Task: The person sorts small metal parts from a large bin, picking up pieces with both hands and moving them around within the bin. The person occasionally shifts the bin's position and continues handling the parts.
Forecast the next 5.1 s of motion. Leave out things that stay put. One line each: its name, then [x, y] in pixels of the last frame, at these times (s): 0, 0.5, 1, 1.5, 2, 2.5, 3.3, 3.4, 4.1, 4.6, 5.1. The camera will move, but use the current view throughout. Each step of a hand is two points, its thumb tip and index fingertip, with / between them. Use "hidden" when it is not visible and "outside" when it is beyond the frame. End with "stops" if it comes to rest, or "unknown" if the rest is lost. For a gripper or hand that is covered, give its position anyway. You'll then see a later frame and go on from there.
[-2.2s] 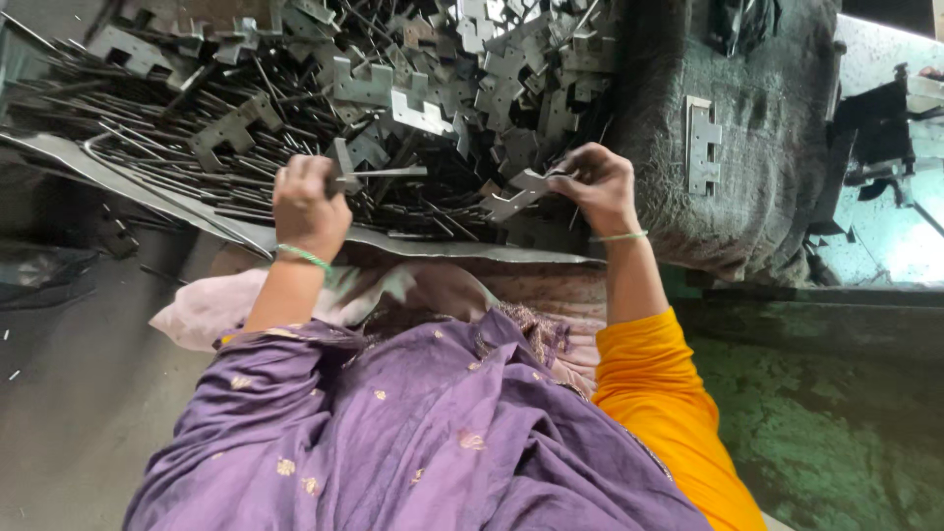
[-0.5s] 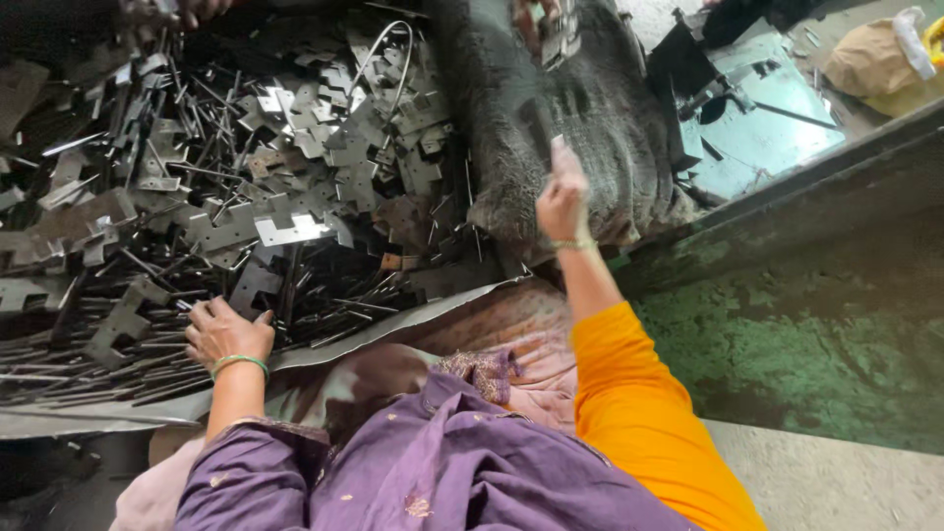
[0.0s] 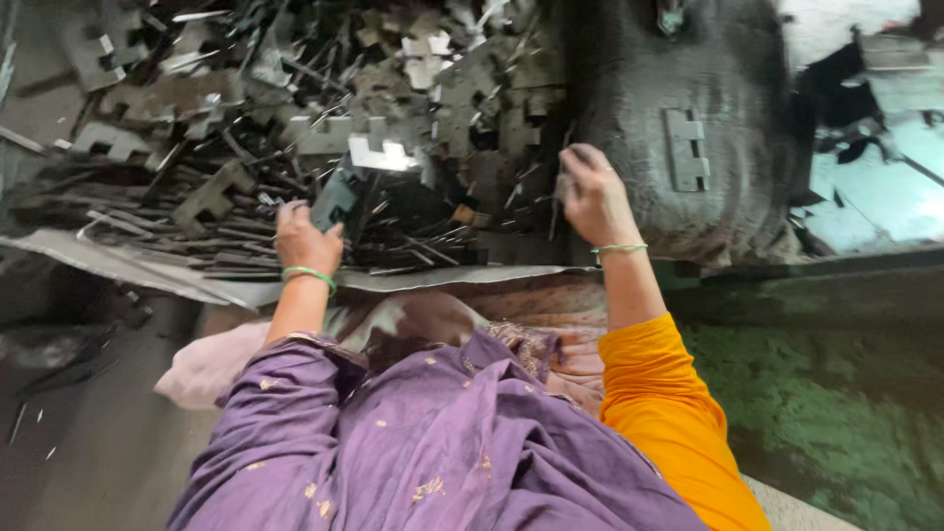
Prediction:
notched steel hinge leaf: [336, 199] [324, 227] [262, 217] [286, 191] [244, 198] [401, 243] [661, 151] stops
notched steel hinge leaf: hidden hidden [457, 253] [468, 243] [485, 216] [419, 253] [661, 151] stops
notched steel hinge leaf: [381, 153] [381, 153] [381, 153] [381, 153] [381, 153] [381, 153] [395, 188] [391, 202] [320, 221] [336, 243] [445, 218]
notched steel hinge leaf: hidden hidden hidden hidden hidden hidden hidden hidden [438, 145] [453, 198] [440, 220]
left hand: [338, 227]/[308, 208] [324, 244]/[326, 233] [239, 256]/[213, 234] [344, 206]/[327, 175] [277, 168]/[287, 170] [404, 213]/[437, 225] [382, 189]/[393, 185] [385, 204]/[390, 194] [329, 211]/[334, 197] [344, 210]/[347, 202] [436, 216]/[432, 212]
right hand: [566, 180]/[565, 155] [480, 183]/[481, 165] [468, 246]/[466, 223] [491, 242]/[491, 230] [499, 246]/[494, 216] [432, 285]/[417, 245] [541, 145]/[546, 115] [471, 143]/[482, 119] [463, 161]/[460, 140] [474, 217]/[479, 193] [466, 244]/[465, 210]

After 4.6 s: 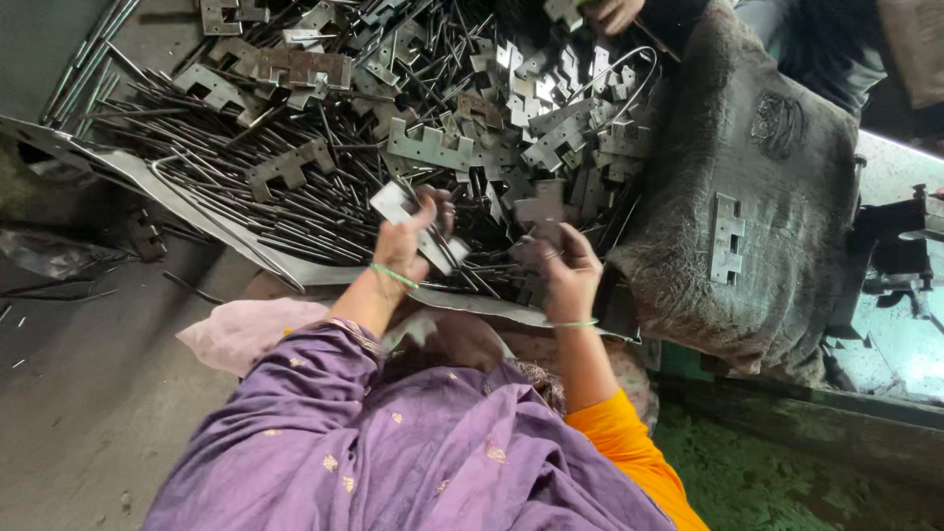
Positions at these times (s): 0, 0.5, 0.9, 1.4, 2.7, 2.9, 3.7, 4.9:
notched steel hinge leaf: [417, 226] [518, 234] [523, 216] [677, 209] [732, 228] [732, 228] [732, 228] hidden
notched steel hinge leaf: [540, 218] [519, 234] [523, 216] [678, 209] [732, 228] [732, 228] [732, 228] hidden
notched steel hinge leaf: hidden hidden hidden [373, 177] [396, 217] [358, 205] [290, 226] [318, 222]
left hand: [428, 198]/[433, 192] [503, 230]/[497, 224] [441, 160]/[444, 139] [380, 170]/[382, 162] [385, 233]/[376, 207] [355, 213]/[353, 202] [276, 194]/[284, 190] [352, 214]/[332, 199]
right hand: [544, 241]/[555, 221] [526, 264]/[537, 232] [523, 266]/[533, 238] [646, 227]/[662, 204] [511, 235]/[516, 227] [521, 228]/[522, 227] [544, 241]/[543, 237] [557, 225]/[549, 213]

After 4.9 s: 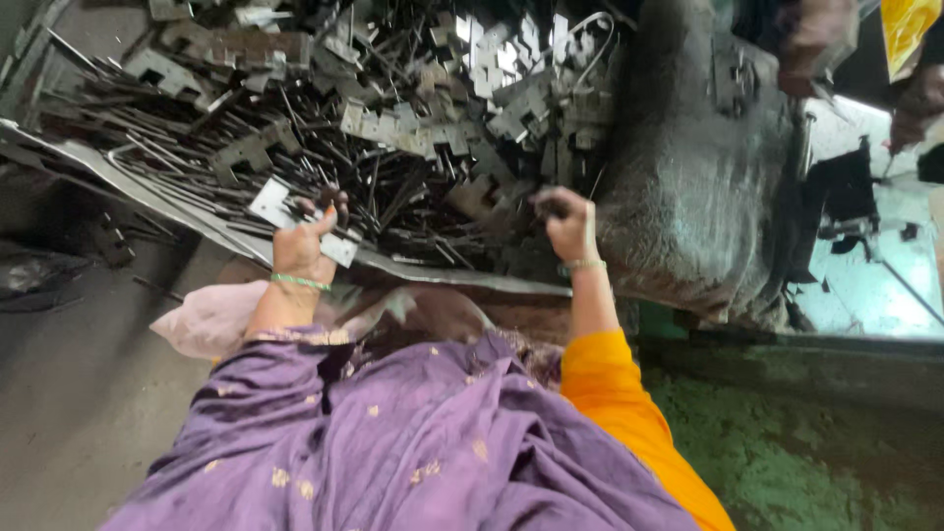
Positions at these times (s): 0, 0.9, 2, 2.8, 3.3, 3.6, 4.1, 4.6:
notched steel hinge leaf: [302, 221] [368, 248] [538, 224] [704, 206] stops
notched steel hinge leaf: [546, 209] [502, 217] [538, 224] [704, 206] stops
notched steel hinge leaf: [254, 150] [254, 150] [280, 139] [272, 168] [277, 175] [332, 180] [308, 129] [356, 147]
notched steel hinge leaf: hidden hidden [478, 218] [478, 218] [471, 231] [482, 236] [491, 254] [513, 245]
left hand: [336, 211]/[315, 197] [389, 213]/[410, 204] [291, 159]/[265, 121] [326, 178]/[281, 144] [289, 175]/[281, 170] [316, 215]/[299, 148] [346, 146]/[342, 139] [358, 164]/[357, 141]
right hand: [544, 212]/[535, 200] [519, 230]/[513, 209] [557, 256]/[559, 223] [524, 244]/[523, 219] [500, 243]/[496, 229] [504, 248]/[508, 242] [500, 260]/[496, 234] [540, 230]/[548, 222]

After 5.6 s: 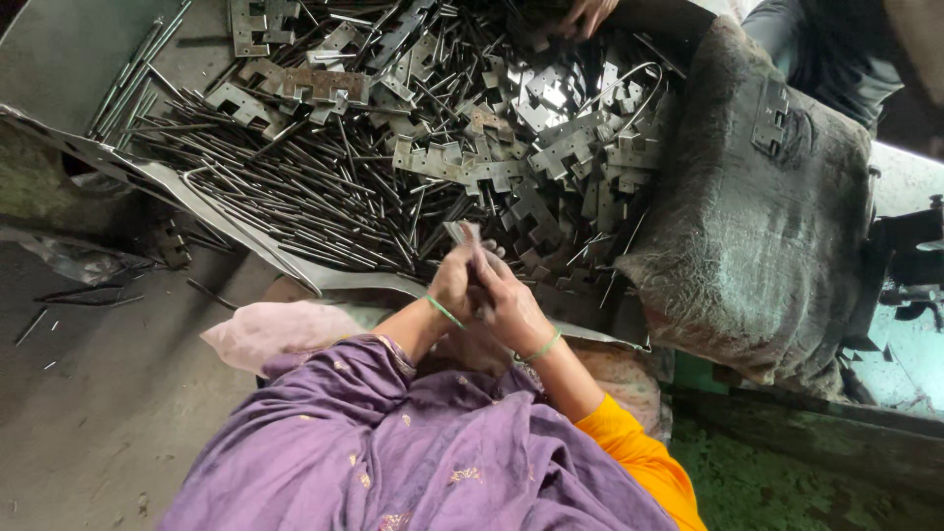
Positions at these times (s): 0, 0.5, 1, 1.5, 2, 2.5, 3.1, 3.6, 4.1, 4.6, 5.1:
notched steel hinge leaf: [465, 243] [555, 236] [633, 219] [726, 224] [737, 234] [737, 234] [737, 234] hidden hidden hidden hidden
notched steel hinge leaf: [475, 254] [556, 236] [634, 219] [726, 224] [737, 234] [737, 234] [737, 234] hidden hidden hidden hidden
notched steel hinge leaf: [431, 159] [427, 147] [484, 151] [341, 200] [418, 175] [387, 146] [461, 257] [561, 258] [765, 199] [753, 237] [753, 237]
notched steel hinge leaf: hidden hidden hidden hidden [520, 197] [567, 234] [477, 273] [564, 257] [766, 199] [753, 237] [753, 237]
notched steel hinge leaf: hidden hidden hidden [444, 151] [444, 151] [444, 151] [444, 151] [426, 144] [477, 166] [368, 179] [418, 182]
notched steel hinge leaf: hidden hidden hidden hidden hidden hidden hidden hidden hidden [528, 240] [555, 254]
left hand: [474, 229]/[492, 233] [433, 151]/[384, 141] [479, 161]/[466, 139] [313, 176]/[323, 162] [420, 179]/[427, 166] [396, 161]/[387, 148] [452, 224]/[476, 242] [445, 150]/[402, 126] [466, 167]/[464, 161] [316, 148]/[322, 129] [399, 190]/[392, 187]
right hand: [483, 288]/[482, 240] [549, 271]/[563, 238] [631, 252]/[642, 227] [679, 202]/[689, 179] [537, 208]/[535, 188] [575, 261]/[579, 254] [475, 292]/[479, 252] [556, 281]/[562, 252] [736, 245]/[765, 202] [530, 255]/[528, 246] [560, 258]/[557, 251]

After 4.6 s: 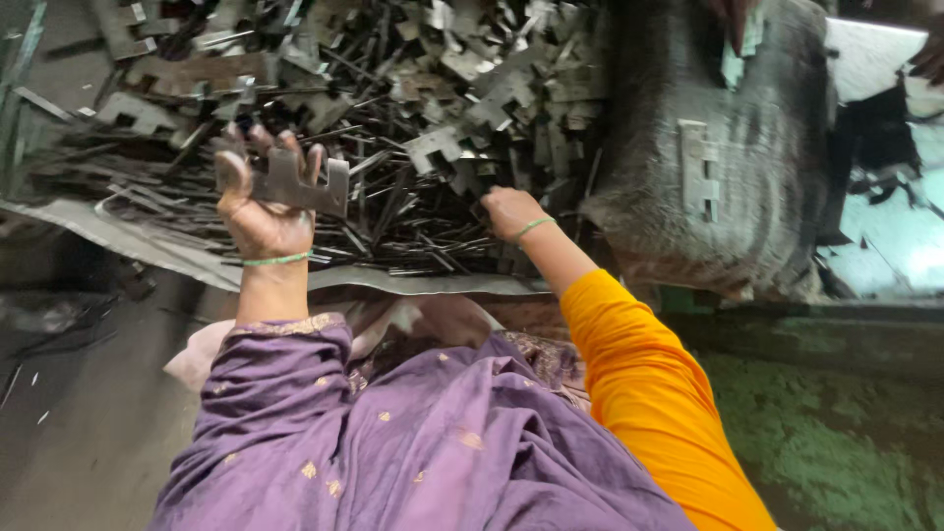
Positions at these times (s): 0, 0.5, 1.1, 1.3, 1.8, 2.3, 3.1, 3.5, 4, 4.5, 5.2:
bent metal rod tool: [169, 241] [169, 241] [169, 241] [169, 241] [169, 241] [169, 241] [169, 241] [169, 241] [169, 241] [169, 241] [193, 257]
notched steel hinge leaf: [288, 180] [357, 169] [339, 229] [417, 255] [545, 201] [731, 147] [728, 175] [728, 175] hidden hidden hidden
notched steel hinge leaf: [481, 211] [500, 227] [525, 235] [477, 267] [549, 202] [735, 146] [728, 175] [728, 175] hidden hidden hidden
notched steel hinge leaf: [440, 146] [440, 146] [440, 146] [440, 146] [440, 146] [462, 143] [280, 190] [348, 189] [302, 230] [424, 249] [701, 169]
notched steel hinge leaf: hidden hidden hidden hidden hidden hidden [547, 159] [501, 239] [514, 253] [437, 262] [701, 168]
left hand: [228, 154]/[231, 132] [345, 179]/[337, 176] [354, 205]/[356, 195] [418, 230]/[439, 215] [496, 197]/[495, 173] [450, 161]/[429, 138] [325, 204]/[320, 180] [357, 184]/[357, 184] [311, 194]/[312, 188] [420, 240]/[444, 229] [185, 264]/[190, 261]
right hand: [496, 222]/[493, 212] [523, 221]/[519, 214] [516, 227]/[514, 197] [499, 279]/[484, 269] [548, 230]/[558, 188] [697, 184]/[710, 143] [563, 189]/[575, 152] [529, 247]/[518, 208] [525, 216]/[526, 201] [453, 284]/[440, 235] [675, 187]/[687, 160]

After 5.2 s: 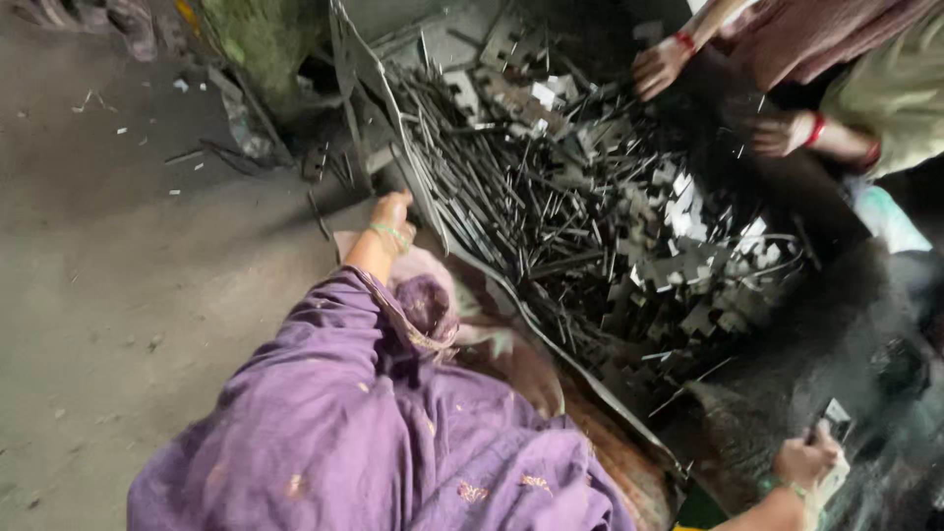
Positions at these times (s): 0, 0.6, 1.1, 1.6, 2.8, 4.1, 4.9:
bent metal rod tool: [417, 192] [455, 236] [618, 193] [495, 97] [585, 193] [488, 111] [591, 276]
notched steel hinge leaf: [833, 423] [837, 443] hidden hidden hidden hidden hidden
notched steel hinge leaf: [833, 423] [837, 443] hidden hidden hidden hidden hidden
left hand: [408, 191]/[408, 192] [415, 203]/[417, 187] [539, 286]/[557, 267] [432, 151]/[444, 131] [443, 156]/[443, 129] [428, 162]/[436, 131] [461, 161]/[461, 139]
right hand: [794, 424]/[818, 411] [680, 385]/[686, 360] [533, 284]/[553, 250] [501, 163]/[526, 112] [620, 258]/[625, 203] [512, 155]/[514, 123] [627, 355]/[640, 314]

